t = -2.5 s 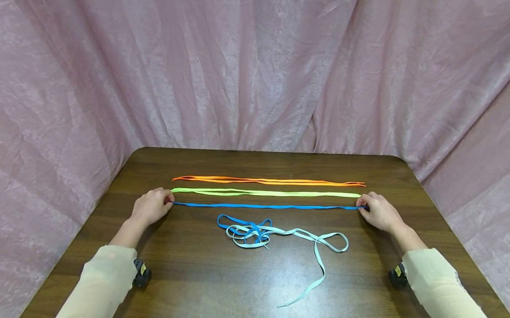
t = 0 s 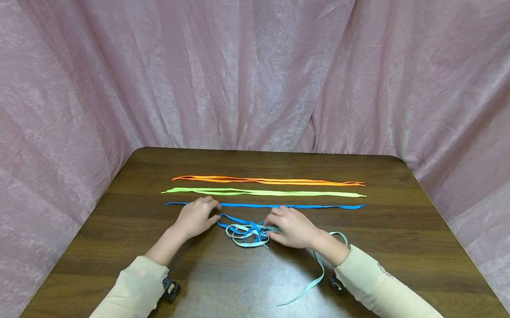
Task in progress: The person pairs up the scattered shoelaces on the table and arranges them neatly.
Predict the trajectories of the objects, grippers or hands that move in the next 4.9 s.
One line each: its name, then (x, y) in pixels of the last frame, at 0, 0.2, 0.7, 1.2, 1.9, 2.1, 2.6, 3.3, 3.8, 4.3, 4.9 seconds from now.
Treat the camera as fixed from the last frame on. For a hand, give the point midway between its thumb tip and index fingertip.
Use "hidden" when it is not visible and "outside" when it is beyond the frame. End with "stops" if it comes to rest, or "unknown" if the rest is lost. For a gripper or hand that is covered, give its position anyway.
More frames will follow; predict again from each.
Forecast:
blue shoelace: (249, 226) (249, 226) (248, 226) (249, 225) (248, 222) (248, 222) (249, 217) (254, 214) (259, 218) (258, 217) (260, 214)
mint green shoelace: (250, 234) (250, 234) (250, 234) (248, 235) (251, 231) (251, 231) (257, 228) (273, 228) (282, 231) (285, 230) (295, 229)
left hand: (218, 213) (219, 213) (219, 214) (220, 215) (228, 219) (227, 222) (219, 221) (208, 217) (194, 213) (182, 208) (172, 206)
right hand: (264, 230) (259, 233) (257, 233) (258, 223) (260, 214) (260, 213) (271, 213) (292, 214) (301, 221) (311, 222) (328, 219)

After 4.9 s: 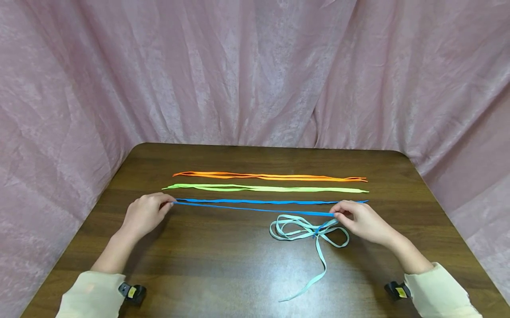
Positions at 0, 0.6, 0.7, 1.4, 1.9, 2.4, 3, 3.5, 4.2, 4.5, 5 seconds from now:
left hand: (173, 202) (163, 202) (162, 203) (158, 209) (158, 211) (162, 204) (167, 199) (169, 199) (169, 199) (170, 199) (184, 199)
right hand: (330, 216) (344, 217) (346, 217) (360, 215) (366, 214) (364, 208) (362, 205) (363, 204) (360, 205) (360, 205) (353, 207)

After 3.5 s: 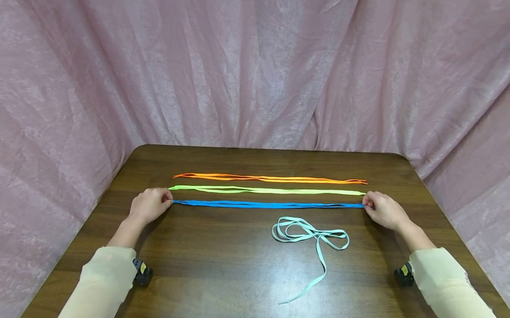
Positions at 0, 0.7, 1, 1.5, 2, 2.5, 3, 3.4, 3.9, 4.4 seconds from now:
left hand: (169, 201) (170, 201) (170, 200) (185, 200) (214, 211) (244, 226) (269, 242) (287, 261) (300, 284) (297, 282)
right hand: (362, 206) (360, 207) (360, 207) (352, 209) (344, 210) (336, 211) (328, 215) (324, 216) (320, 219) (319, 219)

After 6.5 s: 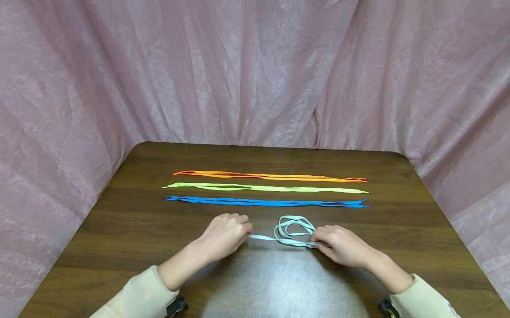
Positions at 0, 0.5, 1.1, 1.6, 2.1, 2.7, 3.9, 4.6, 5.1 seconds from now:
mint green shoelace: (292, 242) (281, 233) (273, 229) (268, 228) (265, 224) (263, 223) (264, 218) stops
mint green shoelace: (297, 225) (301, 225) (310, 232) (327, 240) (339, 243) stops
left hand: (245, 232) (225, 227) (204, 221) (187, 218) (173, 214) (162, 213) stops
right hand: (311, 245) (324, 235) (334, 235) (341, 235) (347, 232) (357, 226) (363, 217) (362, 220) (360, 221)

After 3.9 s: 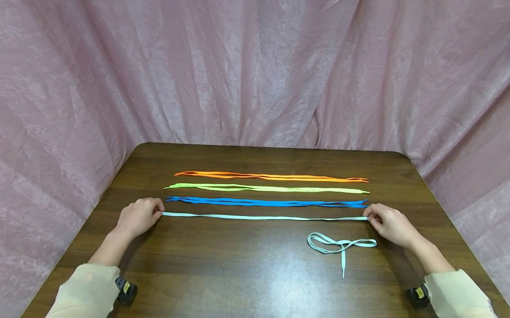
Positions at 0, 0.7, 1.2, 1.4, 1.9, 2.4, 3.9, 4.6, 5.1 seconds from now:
left hand: (159, 212) (160, 212) (161, 212) (162, 212) (178, 207) (206, 208) (289, 230) (307, 239) (306, 244)
right hand: (364, 217) (363, 220) (362, 221) (361, 220) (353, 225) (347, 236) (341, 241) (342, 253) (338, 259)

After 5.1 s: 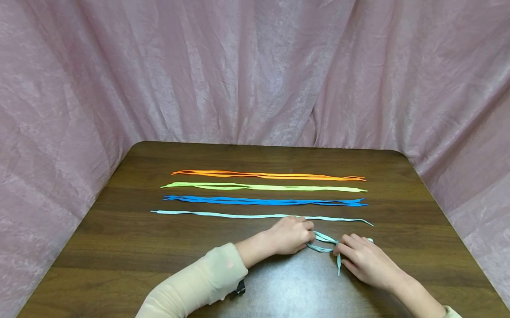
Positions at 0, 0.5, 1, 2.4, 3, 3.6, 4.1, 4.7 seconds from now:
mint green shoelace: (329, 241) (325, 245) (324, 246) (313, 240) (304, 239) (290, 238) (281, 237) (274, 236)
left hand: (303, 243) (301, 242) (303, 239) (280, 236) (266, 231) (243, 229) (218, 230) (191, 230)
right hand: (336, 258) (337, 257) (335, 255) (340, 250) (341, 249) (343, 246) (351, 241) (357, 237)

